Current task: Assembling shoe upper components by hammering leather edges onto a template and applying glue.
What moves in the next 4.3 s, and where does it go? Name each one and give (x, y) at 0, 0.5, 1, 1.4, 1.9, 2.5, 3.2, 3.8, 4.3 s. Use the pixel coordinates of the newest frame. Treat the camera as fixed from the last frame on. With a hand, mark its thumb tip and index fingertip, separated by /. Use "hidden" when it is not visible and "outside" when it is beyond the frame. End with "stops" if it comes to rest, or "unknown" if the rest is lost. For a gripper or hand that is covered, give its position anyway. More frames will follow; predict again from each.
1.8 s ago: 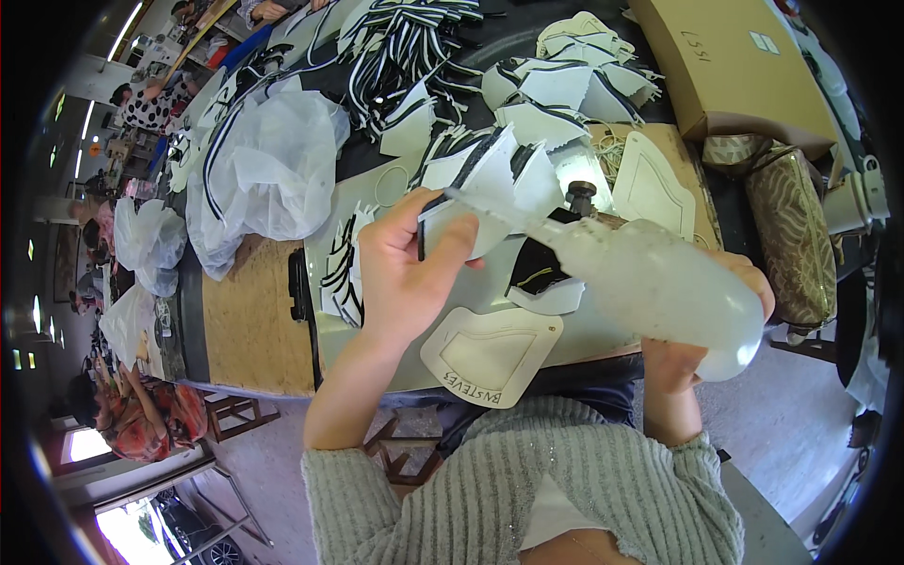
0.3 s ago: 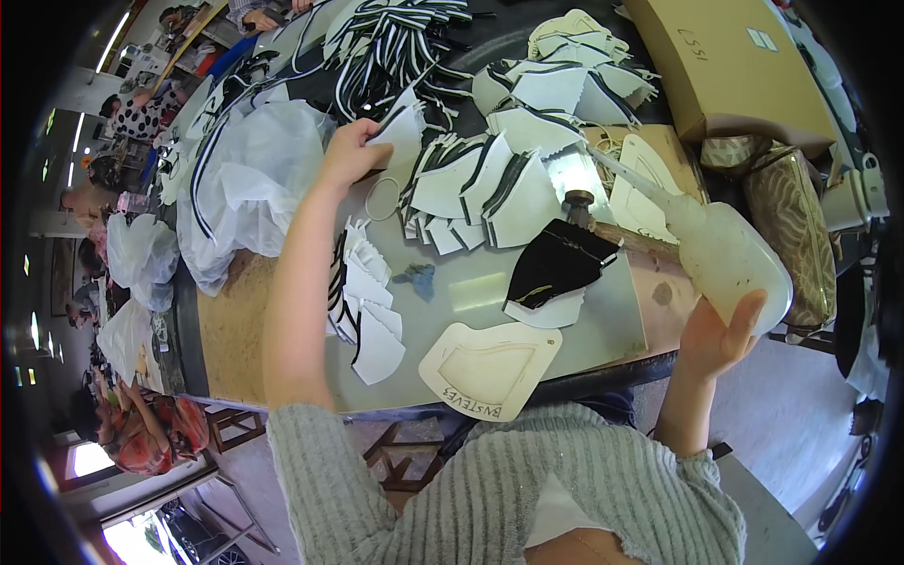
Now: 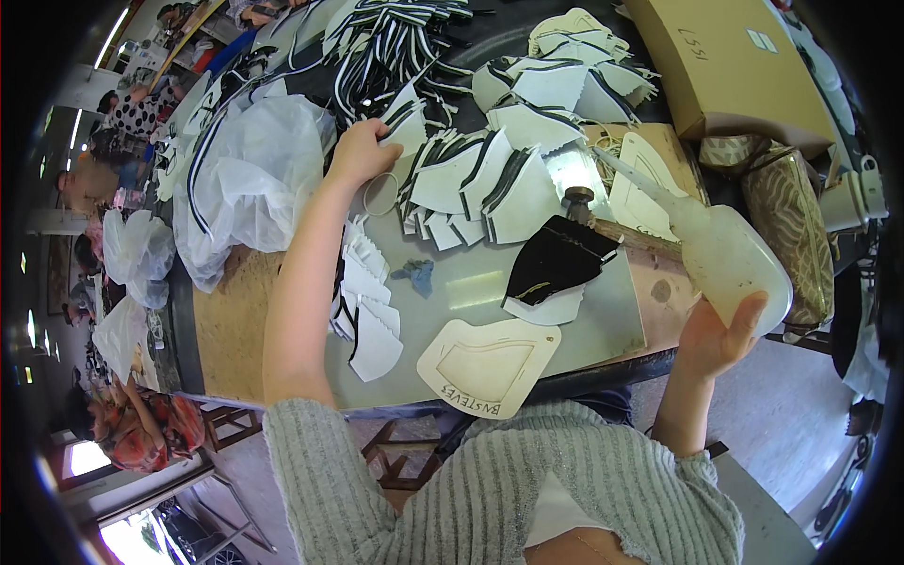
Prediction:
translucent glue squeeze bottle: (727, 263) (738, 256) (738, 266) (742, 273) (721, 260) (691, 307) (715, 306) (702, 285) (732, 263)
stack of white shoe pieces with striped trim: (405, 127) (422, 137) stops
stack of white shoe pieces with striped trim: (484, 174) (484, 174) (484, 174) (496, 167) (511, 204) (529, 211) (504, 226) (497, 237) (400, 114)
left hand: (401, 150)/(391, 140) (420, 139)/(413, 121) (493, 187)/(482, 150) (483, 183)/(478, 159) (501, 210)/(498, 182) (518, 224)/(506, 197) (516, 231)/(494, 206) (498, 245)/(482, 219) (400, 112)/(390, 105)
right hand: (766, 306)/(759, 259) (773, 291)/(757, 245) (771, 295)/(754, 251) (774, 301)/(756, 258) (757, 303)/(770, 248) (711, 357)/(756, 279) (702, 378)/(776, 302) (706, 345)/(773, 292) (762, 300)/(773, 260)

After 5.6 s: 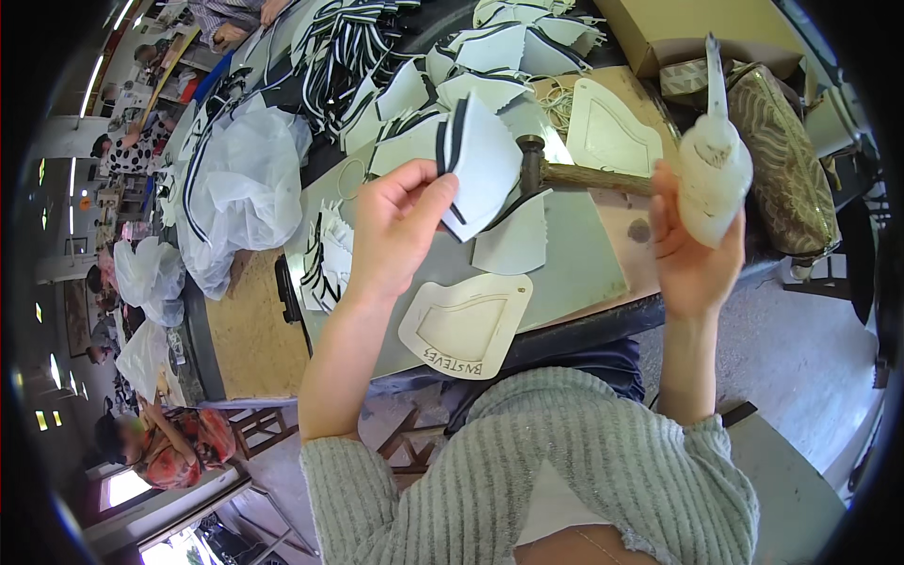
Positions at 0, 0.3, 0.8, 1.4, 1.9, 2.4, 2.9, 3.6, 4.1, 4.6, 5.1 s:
translucent glue squeeze bottle: (713, 177) (609, 144) (605, 155) (616, 166) (666, 176) (637, 187) (627, 218) (627, 250) (629, 223) (648, 234) (645, 219)
stack of black-and-white shoe pieces with striped trim: (480, 167) (507, 178) (509, 183) (499, 166) (421, 187) (422, 198) (416, 192) (414, 191) (418, 200) (421, 209) (417, 212)
left hand: (451, 177)/(456, 184) (480, 186)/(489, 192) (500, 176)/(501, 168) (506, 198)/(489, 174) (427, 208)/(419, 188) (428, 220)/(414, 200) (422, 214)/(412, 193) (423, 217)/(410, 192) (422, 223)/(397, 192) (417, 239)/(395, 204) (413, 241)/(390, 208)
right hand: (743, 197)/(688, 153) (653, 150)/(577, 131) (644, 158)/(568, 144) (643, 167)/(569, 143) (709, 195)/(699, 162) (681, 202)/(690, 164) (650, 261)/(697, 189) (629, 312)/(706, 219) (628, 267)/(708, 201) (649, 277)/(723, 209) (646, 260)/(719, 205)

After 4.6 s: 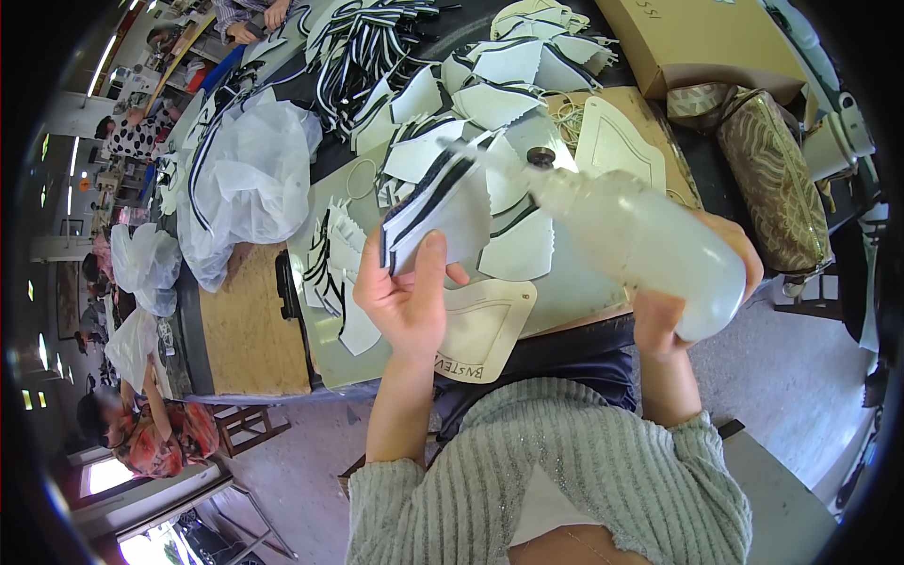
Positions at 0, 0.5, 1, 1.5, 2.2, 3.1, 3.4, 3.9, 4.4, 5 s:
translucent glue squeeze bottle: (653, 244) (649, 231) (640, 258) (601, 282) (622, 265) (672, 225) (708, 222) (720, 227) (711, 222) (643, 212)
stack of black-and-white shoe pieces with striped trim: (441, 209) (438, 211) (425, 208) (422, 192) (417, 200) (417, 199) (363, 107) (408, 104) stops
stack of white shoe pieces with dark trim: (518, 247) (518, 247) (518, 247) (518, 247) (518, 247) (518, 247) (518, 247) (518, 247) (523, 242) (537, 224)
left hand: (431, 239)/(413, 204) (428, 241)/(407, 207) (421, 232)/(409, 205) (425, 229)/(411, 197) (421, 218)/(405, 193) (404, 223)/(391, 196) (356, 110)/(349, 98) (403, 133)/(383, 119) (505, 260)/(498, 219) (532, 256)/(518, 231)
right hand: (653, 284)/(722, 224) (650, 268)/(717, 221) (648, 305)/(706, 240) (613, 354)/(673, 258) (626, 323)/(685, 255) (703, 271)/(730, 216) (747, 257)/(734, 219) (756, 262)/(742, 222) (753, 255)/(732, 212) (673, 220)/(609, 198)

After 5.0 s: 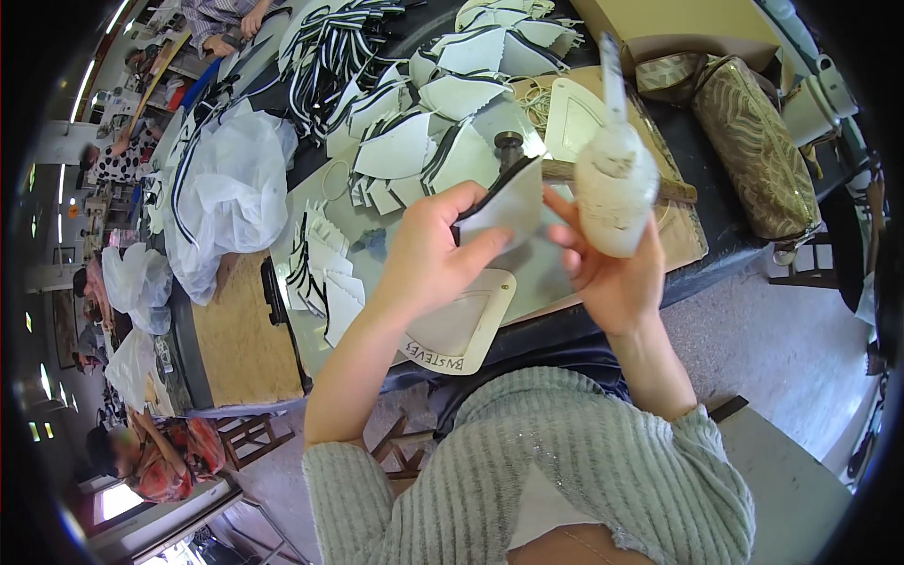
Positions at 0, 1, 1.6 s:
translucent glue squeeze bottle: (616, 186) (652, 190) (617, 272)
stack of white shoe pieces with dark trim: (506, 208) (438, 215) (435, 201)
left hand: (505, 240)/(491, 217) (426, 245)/(421, 216) (423, 237)/(419, 212)
right hand: (648, 193)/(579, 175) (693, 198)/(674, 169) (615, 326)/(677, 235)

